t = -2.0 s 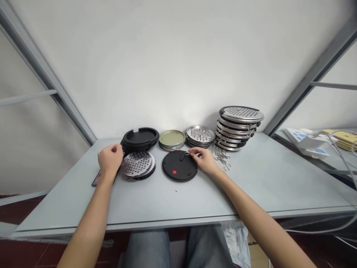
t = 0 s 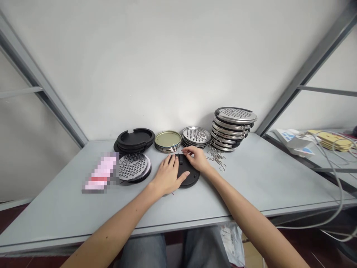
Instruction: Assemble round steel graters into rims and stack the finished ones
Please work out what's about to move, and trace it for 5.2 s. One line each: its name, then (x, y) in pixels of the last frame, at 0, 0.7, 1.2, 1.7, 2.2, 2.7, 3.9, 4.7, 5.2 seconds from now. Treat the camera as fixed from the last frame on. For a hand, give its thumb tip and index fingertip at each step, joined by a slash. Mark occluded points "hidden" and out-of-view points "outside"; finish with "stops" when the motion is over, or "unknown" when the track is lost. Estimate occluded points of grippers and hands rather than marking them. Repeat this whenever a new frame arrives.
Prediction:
left hand: (187, 172)/(179, 158) (181, 166)/(179, 153) (182, 167)/(181, 156) (181, 166)/(179, 154) (184, 170)/(179, 154) stops

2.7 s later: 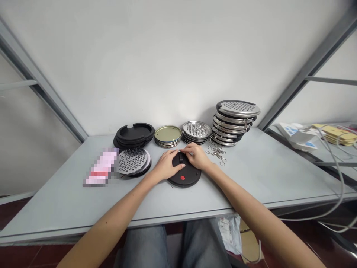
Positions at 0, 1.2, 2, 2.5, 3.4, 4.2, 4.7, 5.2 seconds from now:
left hand: (183, 165)/(179, 150) (182, 165)/(180, 149) (182, 164)/(181, 149) (182, 164)/(180, 150) (182, 164)/(181, 150) (182, 164)/(181, 149) (180, 155)/(181, 155) (175, 146)/(177, 146)
right hand: (186, 152)/(178, 152) (185, 151)/(179, 150) (184, 151)/(179, 152) (183, 152)/(179, 153) (186, 153)/(178, 153) (187, 152)/(179, 152) (185, 152)/(182, 152) (211, 143)/(210, 144)

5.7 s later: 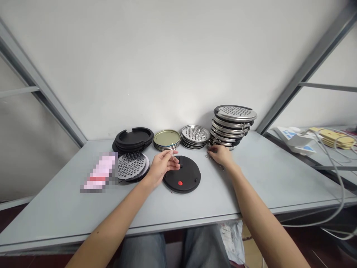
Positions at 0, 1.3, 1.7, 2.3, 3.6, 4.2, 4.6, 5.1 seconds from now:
small metal hanger clip: (174, 157) (179, 159) (181, 160) (181, 158) (180, 158) (179, 158) (180, 157) (181, 163)
small steel S-hook: (208, 152) (188, 157) (185, 157) (186, 157) (184, 158) (184, 157) (183, 155) (182, 161)
left hand: (174, 150)/(177, 153) (180, 161)/(180, 156) (181, 162)/(181, 161) (181, 159)/(182, 156) (180, 160)/(181, 155) (178, 155)/(178, 155) (180, 156)/(184, 167) (181, 165)/(184, 171)
right hand: (209, 151)/(209, 150) (188, 158)/(190, 155) (186, 158)/(186, 156) (186, 157)/(188, 154) (186, 158)/(182, 158) (186, 157)/(184, 157) (185, 154)/(183, 156) (182, 160)/(180, 160)

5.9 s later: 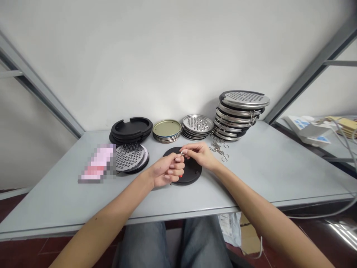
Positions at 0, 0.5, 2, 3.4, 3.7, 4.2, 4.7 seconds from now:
small metal hanger clip: (182, 154) (182, 154) (182, 152) (184, 146) (183, 147) (183, 148) (185, 149)
small steel S-hook: (184, 153) (183, 152) (183, 151) (186, 144) (185, 145) (186, 146) (187, 148)
left hand: (183, 157)/(177, 161) (184, 156)/(178, 161) (183, 154)/(180, 156) (182, 145)/(182, 154) (182, 146)/(181, 156) (181, 148)/(181, 157) (183, 152)/(182, 159)
right hand: (183, 151)/(180, 153) (183, 152)/(180, 152) (183, 151)/(180, 151) (188, 144)/(183, 142) (186, 146)/(183, 142) (186, 146)/(184, 151) (187, 149)/(190, 157)

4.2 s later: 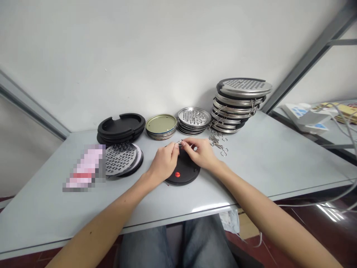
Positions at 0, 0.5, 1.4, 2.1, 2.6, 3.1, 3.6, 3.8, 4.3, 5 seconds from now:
black round plastic base with red sticker: (180, 164) (180, 164) (180, 164) (180, 164) (179, 161) (175, 155) stops
small metal hanger clip: (180, 145) (181, 147) (179, 146) (169, 138) (192, 121) (185, 131) (185, 133) (186, 136) (182, 136) (185, 133)
small steel S-hook: (182, 143) (184, 145) (183, 145) (167, 134) (192, 119) (186, 130) (187, 132) (188, 135) hidden hidden
left hand: (177, 146)/(177, 155) (179, 149)/(179, 158) (176, 147)/(175, 157) (171, 141)/(173, 150) (188, 183)/(184, 152) (185, 171)/(181, 145) (185, 171)/(181, 145) (184, 170)/(180, 146) (177, 158)/(175, 145) (177, 161)/(172, 145)
right hand: (182, 143)/(181, 148) (184, 146)/(187, 154) (186, 147)/(189, 155) (169, 133)/(168, 134) (193, 119)/(191, 117) (185, 127)/(179, 125) (185, 128)/(178, 126) (185, 130)/(179, 126) (182, 133)/(175, 128) (186, 131)/(179, 128)

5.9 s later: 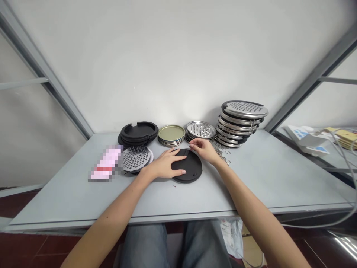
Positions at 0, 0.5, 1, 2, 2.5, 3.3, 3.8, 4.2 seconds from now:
small metal hanger clip: (189, 144) (188, 147) (186, 147) (186, 148) (185, 146) (180, 147) stops
left hand: (184, 174)/(186, 157) (185, 166)/(182, 152) (190, 164)/(182, 153) (190, 171)/(183, 145) (188, 161)/(185, 146) (179, 147)/(181, 148) stops
right hand: (190, 145)/(190, 145) (190, 148)/(187, 147) (190, 148)/(184, 146) (190, 149)/(186, 149) (189, 148)/(184, 147) (186, 148)/(181, 147) stops

